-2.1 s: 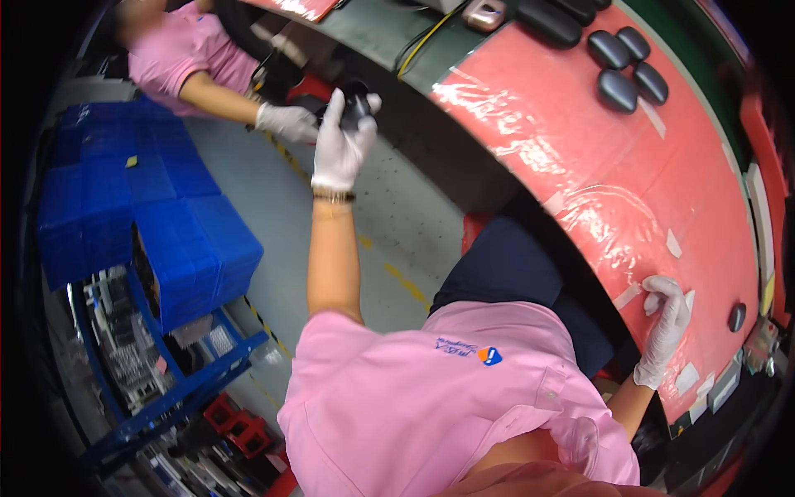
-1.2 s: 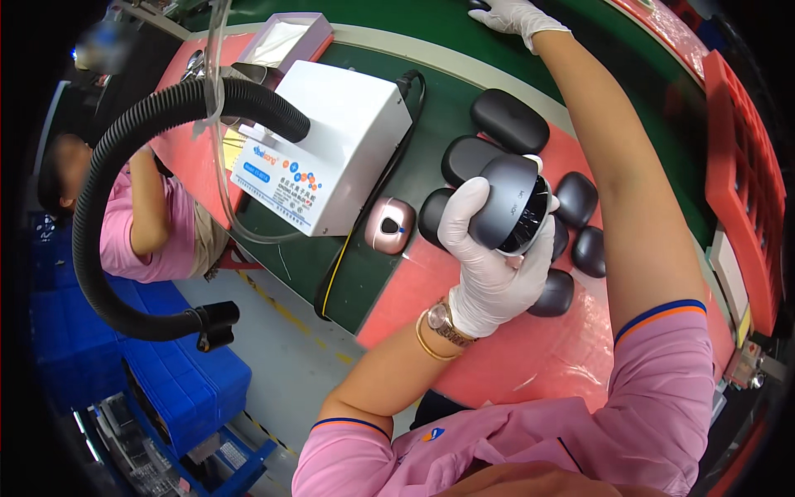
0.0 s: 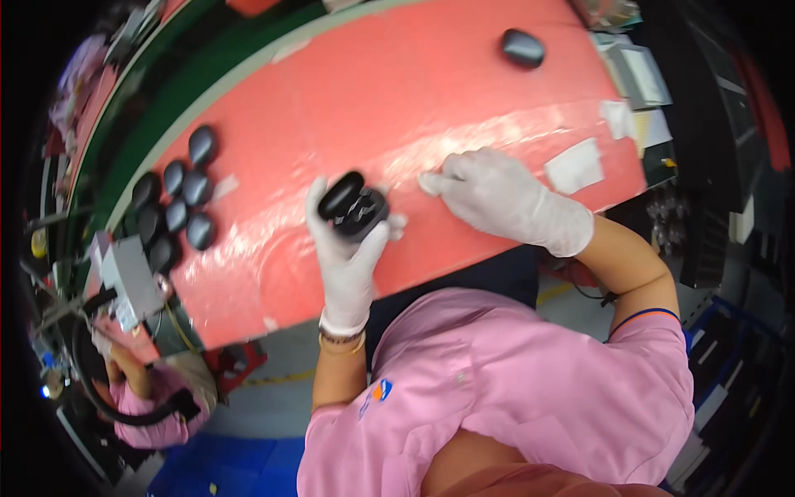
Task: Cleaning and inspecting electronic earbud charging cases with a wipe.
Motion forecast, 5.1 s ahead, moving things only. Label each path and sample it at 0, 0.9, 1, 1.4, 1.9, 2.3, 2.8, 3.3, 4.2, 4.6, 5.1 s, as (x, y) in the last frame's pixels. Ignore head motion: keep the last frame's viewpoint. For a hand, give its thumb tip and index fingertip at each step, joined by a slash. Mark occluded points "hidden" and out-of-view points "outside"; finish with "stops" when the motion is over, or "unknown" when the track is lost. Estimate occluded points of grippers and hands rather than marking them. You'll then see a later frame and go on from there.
dark grey earbud charging case: (353, 207) (363, 214) (372, 215) (381, 225) (380, 232) (386, 228) (411, 235) (393, 233) (392, 249) (392, 244) (375, 247)
white cleaning wipe: (430, 183) (391, 219) (386, 224) (365, 244) (420, 209) (370, 242) (425, 231) (405, 242) (407, 228) (378, 212) (420, 184)
left hand: (385, 228)/(323, 178) (393, 240)/(330, 185) (402, 241)/(337, 184) (402, 258)/(359, 196) (406, 257)/(359, 198) (402, 261)/(365, 196) (410, 270)/(393, 200) (409, 272)/(371, 201) (381, 290)/(402, 225) (383, 286)/(406, 219) (390, 275)/(351, 215)

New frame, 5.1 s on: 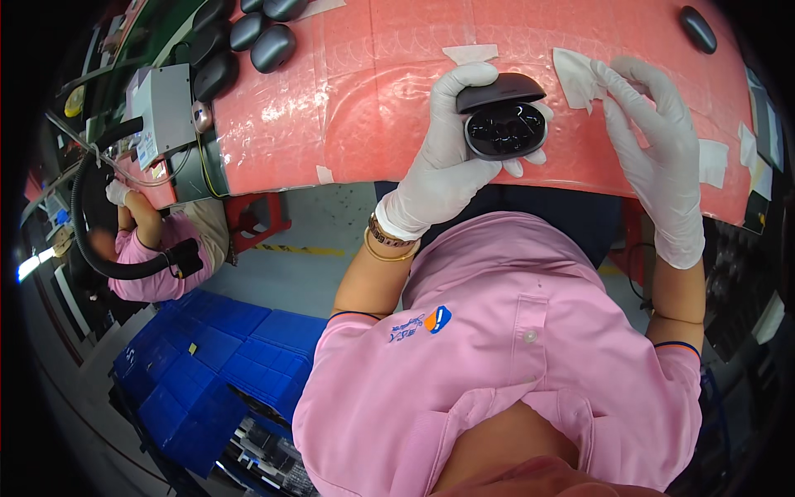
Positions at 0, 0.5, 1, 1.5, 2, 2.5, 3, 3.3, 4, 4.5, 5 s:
dark grey earbud charging case: (503, 118) (497, 120) (496, 122) (505, 115) (491, 113) (518, 126) (510, 123) (514, 125) (639, 48) (693, 23) (693, 23)
white cleaning wipe: (575, 77) (570, 64) (576, 82) (529, 102) (508, 153) (535, 60) (535, 60) (535, 60) (535, 60) (532, 58) (213, 160)
white cleaning wipe: (712, 163) (712, 163) (712, 163) (712, 163) (712, 163) (712, 163) (712, 163) (712, 163) (712, 163) (697, 145) (622, 99)
left hand: (503, 160)/(490, 68) (498, 161)/(487, 79) (504, 167)/(481, 81) (476, 114)/(490, 71) (518, 168)/(469, 81) (519, 170)/(478, 83) (505, 154)/(490, 102) (502, 152)/(490, 100) (452, 66)/(467, 30) (526, 68)/(522, 45) (220, 153)/(216, 160)
right hand: (614, 106)/(601, 70) (587, 94)/(564, 60) (590, 112)/(573, 75) (537, 154)/(521, 110) (540, 162)/(500, 142) (524, 135)/(507, 86) (520, 149)/(507, 99) (529, 148)/(519, 95) (732, 125)/(736, 111) (698, 153)/(706, 141) (646, 97)/(641, 67)

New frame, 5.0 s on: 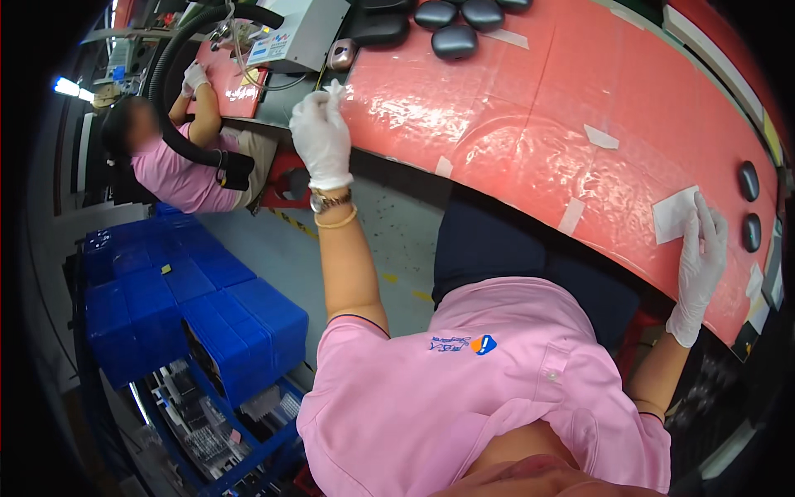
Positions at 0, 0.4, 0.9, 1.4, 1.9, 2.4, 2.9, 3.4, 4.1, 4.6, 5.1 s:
dark grey earbud charging case: (455, 42) (455, 42) (289, 60) (615, 197) (601, 210) (508, 223) (285, 168) (283, 160) (596, 155) (598, 154) (606, 161)
white cleaning wipe: (674, 214) (676, 213) (677, 210) (677, 198) (677, 198) (677, 198) (677, 198) (677, 198) (661, 193) hidden hidden
left hand: (342, 93)/(332, 96) (434, 37)/(427, 20) (360, 69)/(350, 52) (584, 217)/(585, 173) (586, 219)/(581, 202) (500, 272)/(516, 183) (291, 175)/(279, 160) (278, 159)/(285, 153) (591, 189)/(590, 126) (590, 182)/(586, 128) (599, 167)/(603, 164)
right hand: (691, 218)/(696, 195) (698, 215)/(702, 194) (695, 222)/(704, 199) (605, 214)/(613, 172) (612, 207)/(606, 178) (556, 183)/(541, 192) (564, 177)/(553, 172) (566, 181)/(550, 177) (663, 207)/(667, 200) unknown

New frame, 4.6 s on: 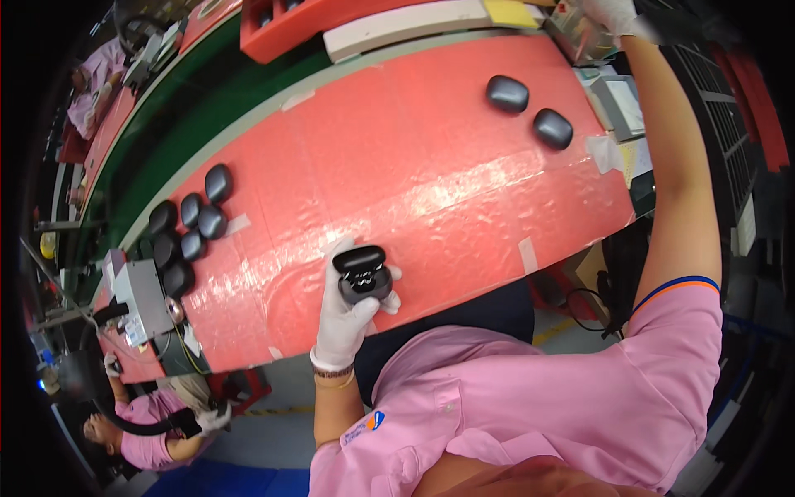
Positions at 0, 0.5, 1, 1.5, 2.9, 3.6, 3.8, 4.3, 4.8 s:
dark grey earbud charging case: (363, 275) (373, 278) (382, 280) (370, 277) (383, 266) (398, 272) (384, 270) (377, 276) (401, 267)
white cleaning wipe: hidden hidden hidden (411, 199) (384, 275) (428, 265) (410, 253) (390, 305) (404, 310)
left hand: (377, 301)/(352, 239) (366, 293)/(384, 263) (386, 290)/(392, 256) (391, 304)/(364, 240) (398, 294)/(366, 242) (395, 300)/(381, 247) (398, 302)/(367, 242) (409, 301)/(358, 262) (426, 295)/(388, 266)
right hand: outside/(593, 6) (458, 94)/(449, 93) (411, 256)/(390, 247) (437, 213)/(397, 195) (415, 281)/(380, 267) (454, 255)/(430, 254) (437, 272)/(409, 253) (407, 322)/(379, 296) (426, 318)/(394, 295)

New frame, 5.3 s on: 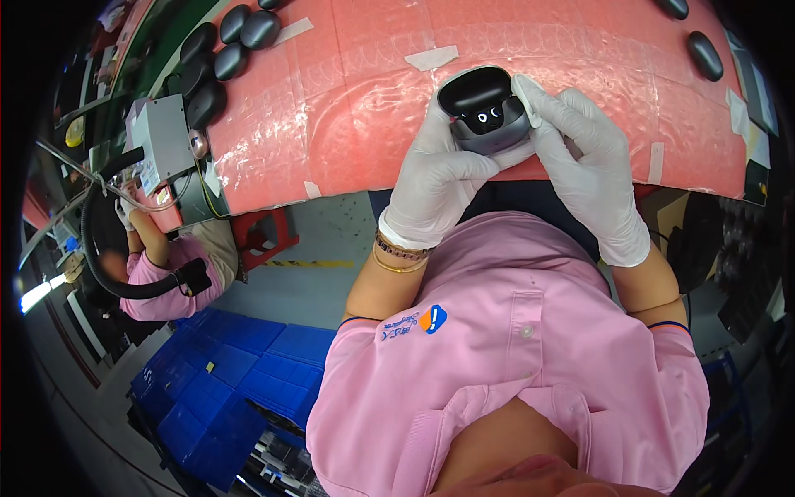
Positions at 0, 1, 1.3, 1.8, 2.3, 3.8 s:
dark grey earbud charging case: (486, 111) (467, 108) (474, 123) (490, 113) (541, 88) (695, 59)
dark grey earbud charging case: outside outside outside outside outside (481, 149)
white cleaning wipe: (527, 99) (490, 145) (492, 57) (499, 42) stops
left hand: (491, 171)/(478, 77) (496, 151)/(426, 79) (503, 165)/(428, 79) (498, 146)/(469, 93) (488, 122)/(461, 61) (465, 167)/(461, 131)
right hand: (537, 125)/(520, 87) (521, 153)/(478, 150) (525, 88)/(476, 64) (506, 129)/(484, 85) (556, 109)/(547, 61) (485, 134)/(453, 112)

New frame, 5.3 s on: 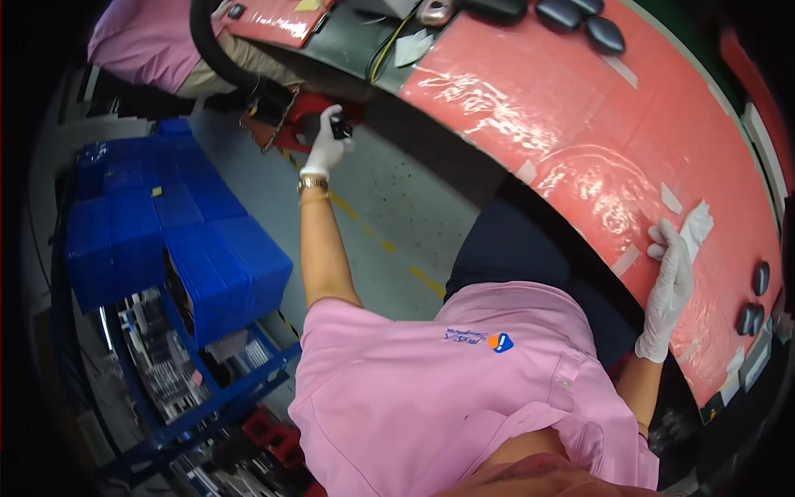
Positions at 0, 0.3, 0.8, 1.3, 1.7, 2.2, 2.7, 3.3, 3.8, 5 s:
dark grey earbud charging case: (339, 125) (320, 115) (354, 119) (690, 141) (683, 127) (675, 110) (667, 94) (626, 175) (626, 205) (660, 236)
dark grey earbud charging case: hidden hidden hidden outside outside outside outside (604, 81) stops
left hand: (357, 149)/(350, 112) (328, 117)/(321, 107) (348, 129)/(356, 90) (667, 197)/(691, 185) (658, 206)/(676, 208) (615, 239)/(638, 239) (665, 194)/(686, 181) (621, 214)/(633, 145) (628, 238)/(642, 181) (656, 246)/(659, 210)
right hand: (666, 245)/(659, 223) (671, 245)/(663, 224) (671, 248)/(664, 225) outside outside outside outside (711, 201)/(714, 179) (686, 247)/(689, 233) (778, 251)/(780, 237)

